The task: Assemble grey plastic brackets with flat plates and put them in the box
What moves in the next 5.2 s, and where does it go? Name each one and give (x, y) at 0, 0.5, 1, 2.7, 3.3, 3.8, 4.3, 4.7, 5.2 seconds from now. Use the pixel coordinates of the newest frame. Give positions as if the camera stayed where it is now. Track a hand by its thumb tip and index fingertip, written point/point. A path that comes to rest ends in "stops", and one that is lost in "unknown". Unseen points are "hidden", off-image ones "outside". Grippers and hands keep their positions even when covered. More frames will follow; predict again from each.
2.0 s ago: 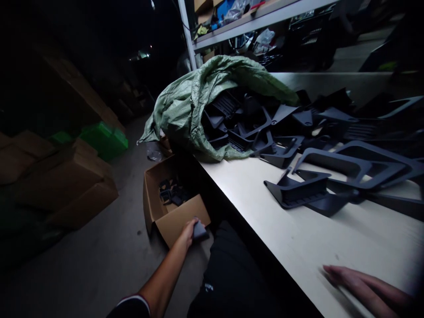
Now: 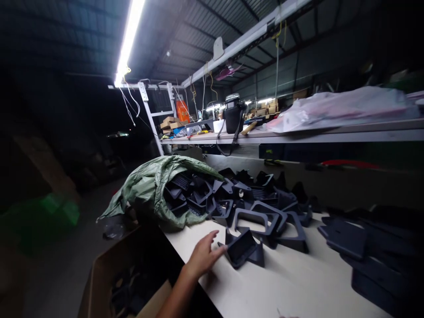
grey U-shaped plastic bracket: (240, 248) (254, 248) (233, 225) hidden hidden (225, 291) outside (252, 316) (258, 306)
flat grey plastic plate: hidden hidden hidden hidden outside outside outside outside (277, 294)
left hand: (226, 247)/(220, 231) (249, 255)/(245, 248) (231, 227)/(231, 230) unknown

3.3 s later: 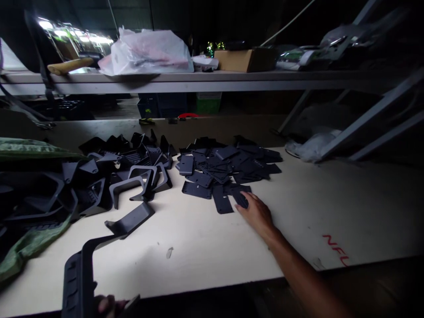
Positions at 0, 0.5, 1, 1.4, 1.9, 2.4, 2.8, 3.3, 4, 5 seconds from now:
grey U-shaped plastic bracket: hidden (83, 313) (130, 283) (121, 290) (127, 274) (124, 273) (123, 272) (121, 272) (122, 269) (120, 281)
flat grey plastic plate: (241, 196) (244, 196) (183, 229) (180, 225) (130, 264) (127, 264) (126, 265) (122, 268) (125, 284) (106, 303)
right hand: (238, 204)/(241, 193) (248, 192)/(247, 188) (192, 223)/(189, 213) (186, 233)/(184, 218) (142, 283)/(142, 250) (139, 277)/(139, 249) (135, 282)/(135, 252) (131, 291)/(134, 253) (129, 283)/(136, 274) (127, 293)/(131, 279)

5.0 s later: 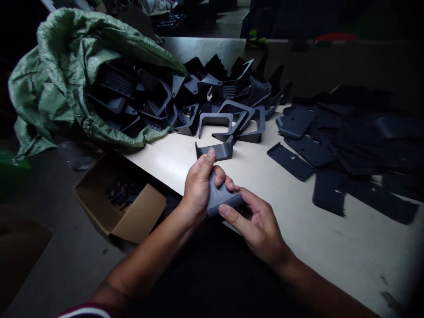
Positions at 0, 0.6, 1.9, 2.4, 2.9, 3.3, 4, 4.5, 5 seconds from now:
grey U-shaped plastic bracket: (219, 193) (214, 191) (213, 166) (218, 184) (226, 190) (225, 195) (216, 203) (217, 204) (229, 204)
flat grey plastic plate: (225, 205) (223, 204) (219, 171) (219, 200) (231, 207) (230, 211) (222, 214) (222, 213) (235, 216)
left hand: (219, 147)/(218, 163) (208, 148)/(210, 160) (203, 171)/(199, 180) (215, 165)/(228, 172) (228, 173)/(230, 173) (226, 175)/(228, 176) (210, 175)/(212, 178) (210, 176)/(210, 179) (229, 183)/(226, 183)
right hand: (220, 205)/(221, 197) (235, 203)/(229, 201) (256, 166)/(246, 178) (220, 210)/(227, 213) (230, 208)/(225, 198) (218, 215)/(222, 185) (231, 213)/(222, 201) (238, 206)/(223, 202) (249, 214)/(227, 208)

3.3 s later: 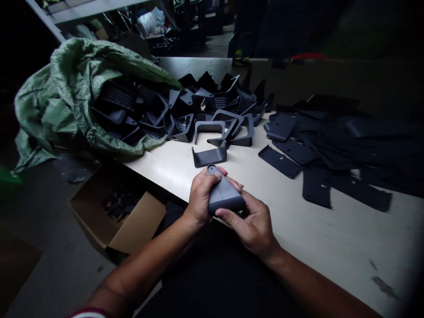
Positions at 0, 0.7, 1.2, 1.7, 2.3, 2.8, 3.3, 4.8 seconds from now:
grey U-shaped plastic bracket: (222, 190) (215, 200) (215, 201) (223, 198) (245, 215) (248, 217) (238, 202) (206, 195)
flat grey plastic plate: (227, 204) (221, 209) (220, 208) (230, 209) (249, 214) (252, 212) (240, 198) (209, 194)
left hand: (222, 171)/(224, 173) (208, 175)/(210, 177) (208, 175)/(208, 178) (225, 179)/(222, 180) (228, 183)/(227, 185) (243, 201)/(228, 205) (232, 211)/(220, 212) (195, 184)/(199, 190)
right hand: (217, 208)/(219, 183) (229, 206)/(220, 198) (235, 201)/(221, 199) (244, 205)/(225, 203) (265, 198)/(255, 210) (272, 197)/(264, 195) (261, 202)/(242, 199) unknown

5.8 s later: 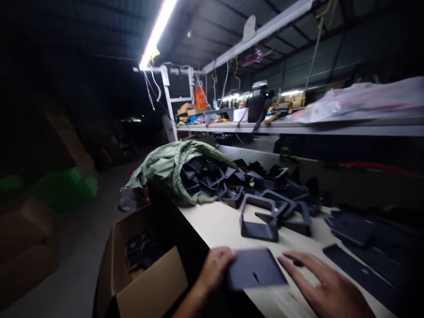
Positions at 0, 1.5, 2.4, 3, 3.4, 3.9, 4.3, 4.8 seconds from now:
grey U-shaped plastic bracket: (253, 270) (231, 265) (150, 234) hidden hidden hidden hidden hidden
flat grey plastic plate: (257, 269) (236, 280) (151, 236) hidden hidden hidden hidden hidden
left hand: (238, 251)/(230, 266) (228, 243)/(231, 249) (148, 255)/(156, 253) (173, 277)/(178, 275) (178, 254)/(182, 254) (208, 232)/(205, 236) (236, 224)/(233, 231) (262, 200)/(256, 199)

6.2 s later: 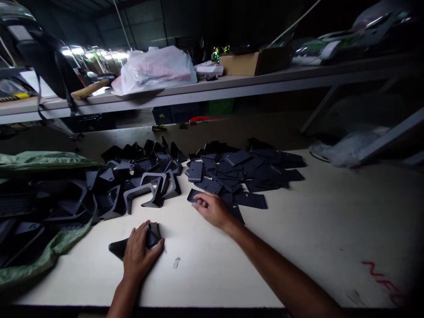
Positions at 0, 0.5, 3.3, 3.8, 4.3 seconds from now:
grey U-shaped plastic bracket: (140, 241) (139, 241) hidden (141, 240) (161, 252)
flat grey plastic plate: hidden hidden (298, 157) (298, 170) (267, 212)
right hand: (194, 204)/(194, 200) (235, 163)/(234, 153) (299, 162)/(299, 160) (303, 175)/(301, 173) (265, 209)/(267, 200)

